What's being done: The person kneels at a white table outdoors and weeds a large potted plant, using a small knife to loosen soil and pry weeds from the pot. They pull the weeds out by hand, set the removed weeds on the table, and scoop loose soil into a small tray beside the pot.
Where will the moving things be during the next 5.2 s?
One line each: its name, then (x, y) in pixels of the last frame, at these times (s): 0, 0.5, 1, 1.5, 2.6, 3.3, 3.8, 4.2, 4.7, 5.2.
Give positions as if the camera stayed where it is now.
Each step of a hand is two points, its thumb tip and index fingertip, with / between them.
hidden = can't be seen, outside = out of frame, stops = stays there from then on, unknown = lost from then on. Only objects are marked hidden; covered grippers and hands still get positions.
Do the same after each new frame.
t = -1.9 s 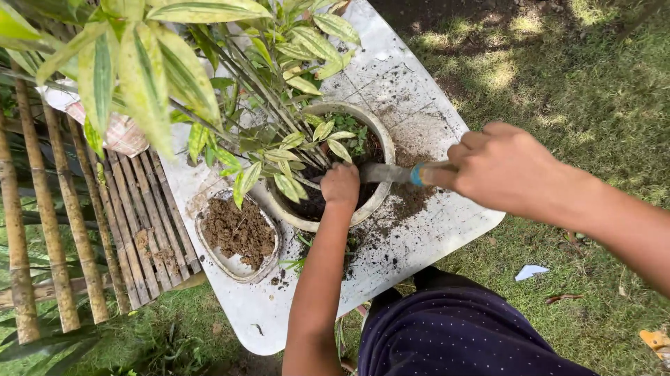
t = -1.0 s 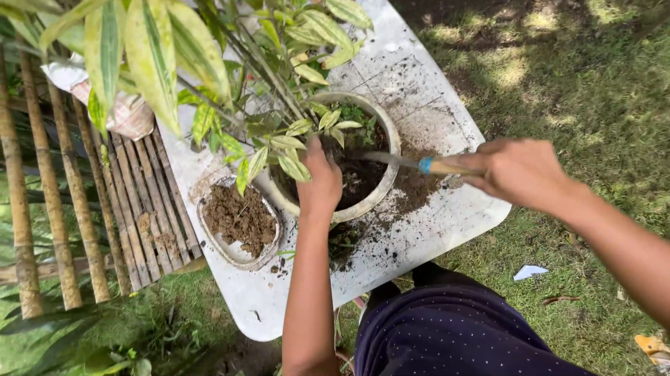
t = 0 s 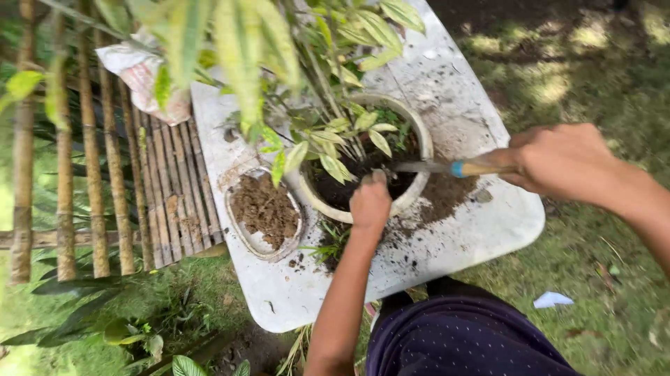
wooden-handled knife with blue collar: (456, 168) (434, 184) (437, 163) (436, 164) (454, 162) (439, 163) (454, 171) (444, 149) (435, 183) (445, 180)
left hand: (378, 181)/(377, 175) (381, 185)/(370, 177) (373, 175)/(365, 170) (387, 169)/(402, 152) (382, 172)/(379, 160) (389, 173)/(386, 170) (387, 186)/(373, 174) (348, 195)/(337, 191) (377, 172)/(372, 165) (365, 189)/(361, 182)
right hand: (499, 174)/(477, 161) (470, 186)/(447, 173) (477, 160)/(478, 143) (462, 175)/(460, 174) (494, 163)/(473, 163) (475, 156)/(460, 157) (487, 183)/(481, 167) (478, 148)/(460, 139) (471, 193)/(455, 177) (484, 188)/(476, 177)

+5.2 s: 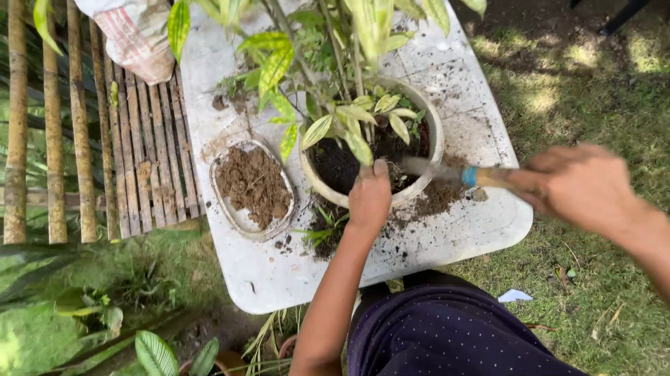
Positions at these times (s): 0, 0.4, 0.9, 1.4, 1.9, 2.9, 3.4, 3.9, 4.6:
wooden-handled knife with blue collar: (469, 176) (440, 179) (453, 179) (449, 186) (439, 195) (487, 170) (455, 172) (455, 184) (461, 184)
weed clump with soil: hidden (343, 176) (330, 199) hidden hidden hidden hidden hidden hidden
left hand: (378, 178)/(375, 170) (341, 194)/(334, 168) (339, 214)/(328, 193) (364, 218)/(358, 196) (354, 194)/(344, 191) (355, 155)/(363, 150) (364, 155)/(364, 152) (347, 157)/(345, 151) (389, 162)/(393, 149)
right hand: (510, 188)/(502, 176) (472, 178)/(459, 169) (488, 192)/(479, 173) (477, 193)/(474, 179) (468, 205)/(463, 191) (524, 185)/(522, 172) (480, 180)/(475, 172) (489, 198)/(475, 182) (494, 199)/(478, 185)

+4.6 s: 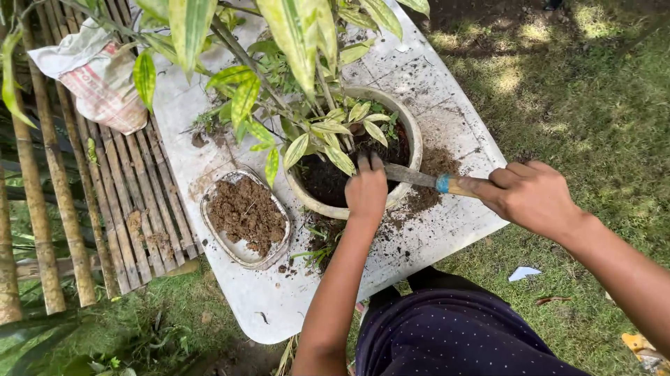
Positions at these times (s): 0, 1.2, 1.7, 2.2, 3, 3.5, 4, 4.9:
wooden-handled knife with blue collar: (443, 184) (441, 188) (444, 185) (443, 185) (442, 186) (445, 186) (455, 191) (457, 176)
left hand: (372, 174)/(373, 160) (342, 222)/(344, 211) (347, 241)/(344, 225) (311, 170)/(309, 170) (324, 214)/(320, 213) (360, 206)/(360, 197) (367, 179)/(363, 174) (373, 141)/(367, 148)
right hand: (477, 192)/(459, 182) (472, 209)/(458, 185) (475, 205)/(461, 179) (479, 207)/(466, 180) (477, 207)/(464, 181) (483, 202)/(463, 187) (493, 200)/(469, 185) (496, 184)/(494, 171)

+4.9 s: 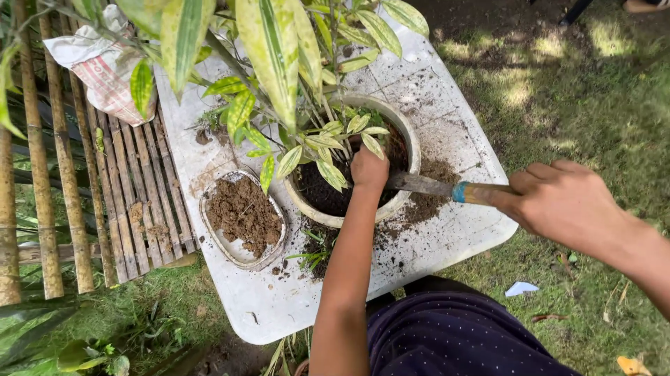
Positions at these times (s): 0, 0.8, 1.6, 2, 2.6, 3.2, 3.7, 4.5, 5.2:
wooden-handled knife with blue collar: (460, 192) (426, 204) (425, 200) (431, 197) (420, 186) (426, 190) (446, 173) (437, 160) (441, 165)
small leafy weed sprig: hidden hidden (379, 177) (333, 211) (329, 240) hidden hidden hidden hidden
left hand: (378, 149)/(371, 156) (370, 166)/(364, 161) (369, 188)/(368, 183) (331, 224)/(324, 206) (331, 252)/(323, 237) (329, 188)/(322, 178) (376, 182)/(378, 180) (375, 162)/(372, 167) (373, 169)/(369, 163)
right hand: (499, 204)/(498, 191) (463, 208)/(436, 198) (465, 211)/(437, 199) (461, 216)/(455, 192) (452, 188)/(435, 179) (460, 188)/(444, 181) (482, 180)/(461, 168) (467, 173)/(447, 160) (474, 178)/(457, 157)

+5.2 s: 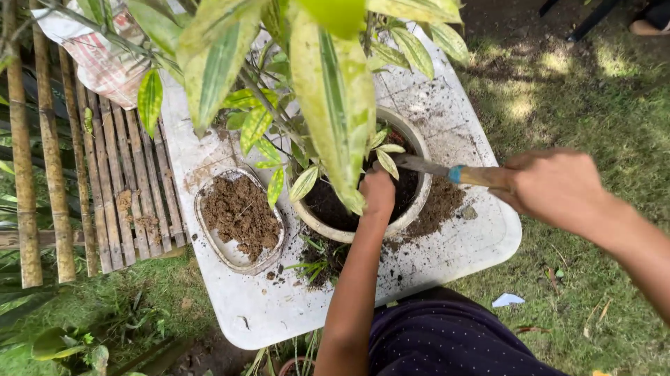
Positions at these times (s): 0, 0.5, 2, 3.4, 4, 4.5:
wooden-handled knife with blue collar: (455, 174) (451, 173) (427, 201) (436, 184) (425, 206) (441, 208)
left hand: (379, 173)/(375, 167) (388, 178)/(386, 172) (355, 205)/(337, 191) (360, 212)/(357, 210) (362, 202)/(363, 199) (365, 201)/(364, 199)
right hand: (489, 188)/(472, 167) (485, 191)/(468, 171) (461, 202)/(444, 189) (483, 196)/(470, 175) (455, 215)/(441, 196) (475, 221)/(466, 201)

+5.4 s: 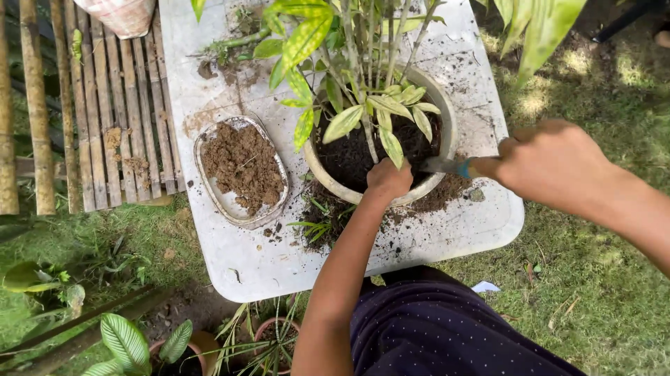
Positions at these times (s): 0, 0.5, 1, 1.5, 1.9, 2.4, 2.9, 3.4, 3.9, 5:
wooden-handled knife with blue collar: (463, 168) (488, 179) (450, 156) (497, 161) (487, 169) (459, 159) (465, 154) (450, 171) (462, 181) (512, 161)
left hand: (404, 169)/(398, 177) (421, 160)/(405, 168) (407, 180)/(390, 172) (401, 172)/(402, 166) (417, 157)/(421, 148) (405, 149)/(401, 144) (400, 167)/(393, 156) (391, 174)/(394, 174) (413, 168)/(427, 157) (410, 136)/(407, 131)
right hand: (501, 166)/(477, 161) (538, 187)/(511, 177) (486, 148)/(485, 149) (541, 176)/(540, 167) (529, 183)/(532, 176) (501, 159)/(506, 157) (512, 152)/(497, 148) (470, 173)/(479, 160) (505, 184)/(485, 176) (558, 181)/(558, 162)

